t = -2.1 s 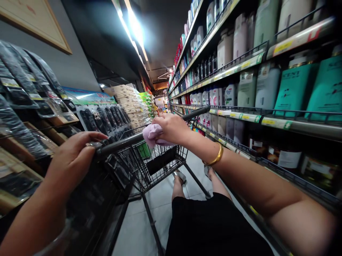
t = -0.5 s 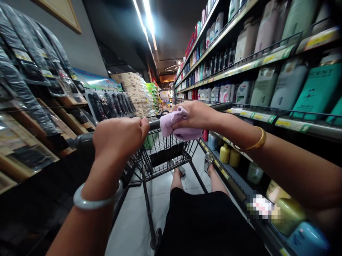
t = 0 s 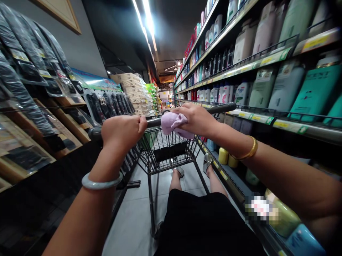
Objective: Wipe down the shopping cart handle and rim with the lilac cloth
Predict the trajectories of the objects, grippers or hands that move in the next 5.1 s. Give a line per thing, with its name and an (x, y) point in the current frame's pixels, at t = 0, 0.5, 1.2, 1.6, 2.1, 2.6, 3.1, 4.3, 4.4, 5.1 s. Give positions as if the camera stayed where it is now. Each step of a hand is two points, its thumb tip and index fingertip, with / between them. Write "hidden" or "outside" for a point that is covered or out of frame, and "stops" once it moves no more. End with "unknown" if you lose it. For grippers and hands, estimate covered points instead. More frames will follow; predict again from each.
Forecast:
lilac cloth: (174, 124) (159, 126) (189, 112) (192, 114) (179, 118) (160, 114) (157, 128) (169, 136) (171, 130) (176, 123)
black wire shopping cart: (169, 148) (168, 147) (163, 147) (163, 150) (164, 150) (160, 150) (161, 149) (163, 153) stops
left hand: (143, 117)/(135, 128) (136, 116)/(132, 127) (134, 118)/(133, 127) (135, 117)/(133, 127) (135, 117)/(134, 126) (133, 117)/(131, 127) (133, 117)/(132, 128) (169, 124)/(166, 108) (167, 126)/(164, 111) (166, 91)/(166, 88)
right hand: (175, 126)/(173, 114) (164, 127)/(158, 116) (181, 110)/(185, 109) (183, 110)/(186, 110) (166, 110)/(171, 110) (154, 104)/(155, 101) (151, 124)/(154, 121) (167, 120)/(160, 120) (175, 110)/(171, 109) unknown

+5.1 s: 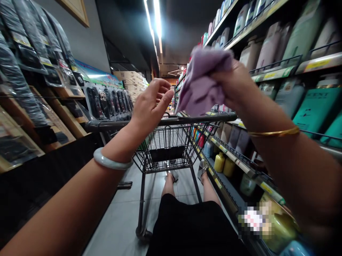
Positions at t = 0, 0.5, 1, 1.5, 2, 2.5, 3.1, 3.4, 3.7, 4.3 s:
lilac cloth: (179, 128) (183, 124) (171, 129) (178, 126) (187, 119) (186, 120) (168, 125) (166, 121) (178, 117) (162, 122)
left hand: (174, 94)/(174, 91) (169, 113)/(163, 120) (163, 116)/(159, 121) (164, 116)/(161, 121) (163, 113)/(159, 121) (158, 114)/(154, 123) (152, 114)/(148, 123) (153, 117)/(147, 124) (153, 114)/(147, 124) (136, 114)/(131, 126)

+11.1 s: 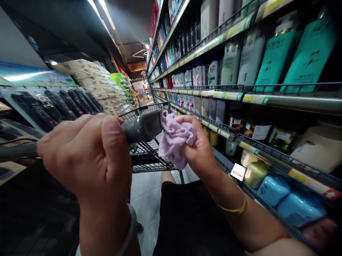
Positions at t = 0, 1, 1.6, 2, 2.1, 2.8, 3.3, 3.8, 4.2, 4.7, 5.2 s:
lilac cloth: (176, 139) (169, 156) (190, 121) (175, 108) (173, 107) (165, 95) (151, 102) (142, 101) (130, 103) (116, 115) (137, 108)
black wire shopping cart: (143, 148) (132, 140) (126, 150) (115, 145) (113, 145) (135, 150) (135, 154) (140, 148) stops
left hand: (113, 125)/(121, 140) (149, 137)/(130, 129) (175, 117)/(155, 114) (151, 120)/(159, 100) (151, 119)/(158, 97) (104, 108)/(101, 132) (115, 104)/(112, 126) (107, 106)/(108, 123) (102, 108)/(103, 125) (96, 109)/(98, 125) unknown
right hand: (169, 140)/(174, 125) (164, 157)/(164, 136) (188, 125)/(194, 106) (179, 121)/(163, 97) (172, 112)/(155, 92) (165, 92)/(160, 82) (149, 103)/(144, 93) (142, 101)/(139, 95) (128, 107)/(127, 100) (119, 112)/(117, 109) (133, 105)/(127, 100)

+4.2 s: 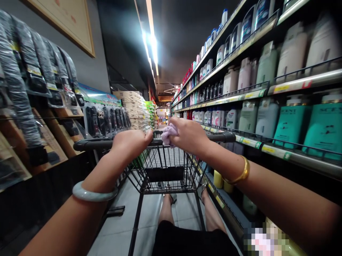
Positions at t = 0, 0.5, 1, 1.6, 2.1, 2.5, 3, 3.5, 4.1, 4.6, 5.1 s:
lilac cloth: (169, 134) (160, 140) (172, 138) (178, 139) (191, 138) (193, 144) (192, 148) (188, 145) (184, 150) (180, 152) (177, 153)
black wire shopping cart: (164, 169) (163, 171) (166, 171) (172, 171) (176, 168) (187, 169) (187, 170) (183, 169) (183, 171) stops
right hand: (168, 136)/(167, 131) (163, 139)/(160, 136) (171, 136)/(167, 131) (175, 122)/(167, 127) (196, 129)/(198, 137) (198, 128)/(199, 137) (198, 129)/(199, 136) stops

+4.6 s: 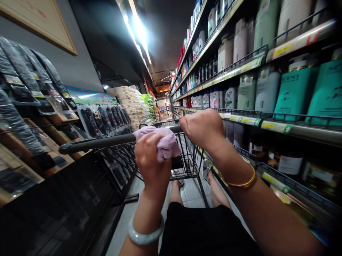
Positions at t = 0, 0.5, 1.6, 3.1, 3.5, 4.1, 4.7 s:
lilac cloth: (163, 142) (160, 143) (125, 144) (137, 138) (130, 141) (119, 146) (140, 151)
black wire shopping cart: (172, 159) (170, 160) (163, 160) (169, 157) (165, 159) (164, 160) (170, 157)
left hand: (165, 144)/(164, 137) (163, 145)/(163, 138) (133, 141)/(118, 136) (138, 135)/(131, 130) unknown
right hand: (181, 116)/(188, 124) (180, 116)/(188, 124) (179, 117)/(191, 122) (149, 123)/(157, 127) stops

